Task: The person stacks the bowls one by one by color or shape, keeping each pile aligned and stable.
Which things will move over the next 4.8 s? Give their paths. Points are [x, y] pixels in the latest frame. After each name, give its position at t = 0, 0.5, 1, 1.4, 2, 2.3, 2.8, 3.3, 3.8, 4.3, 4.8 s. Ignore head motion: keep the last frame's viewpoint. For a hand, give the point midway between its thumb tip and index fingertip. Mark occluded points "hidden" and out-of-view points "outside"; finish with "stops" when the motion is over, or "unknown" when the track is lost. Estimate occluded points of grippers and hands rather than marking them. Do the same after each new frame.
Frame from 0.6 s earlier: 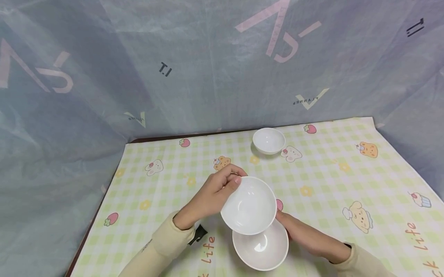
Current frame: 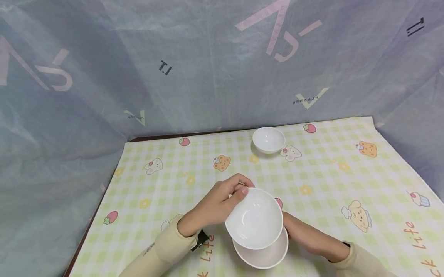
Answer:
white bowl: [254, 219] [261, 234] [261, 234] [260, 235] [258, 236] stops
white bowl: [268, 140] [268, 140] [268, 140] [268, 140] [268, 140] [268, 140] [268, 140] [268, 141] [270, 144] [275, 157] [281, 175]
left hand: [251, 189] [260, 202] [261, 208] [265, 225] [262, 239] [262, 240] unknown

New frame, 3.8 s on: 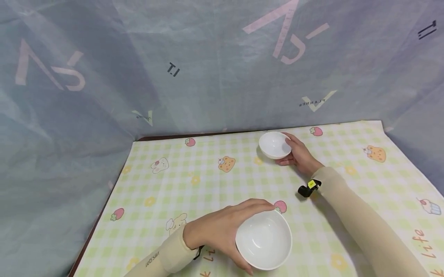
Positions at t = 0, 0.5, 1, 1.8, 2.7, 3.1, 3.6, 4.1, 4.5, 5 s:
white bowl: [275, 145] [280, 158] [286, 177] [292, 186] [283, 209] [281, 217] [276, 224] [266, 229] [264, 231] hidden
right hand: [285, 136] [291, 148] [297, 163] [302, 167] [292, 187] [287, 192] [282, 198] [272, 206] [271, 209] unknown

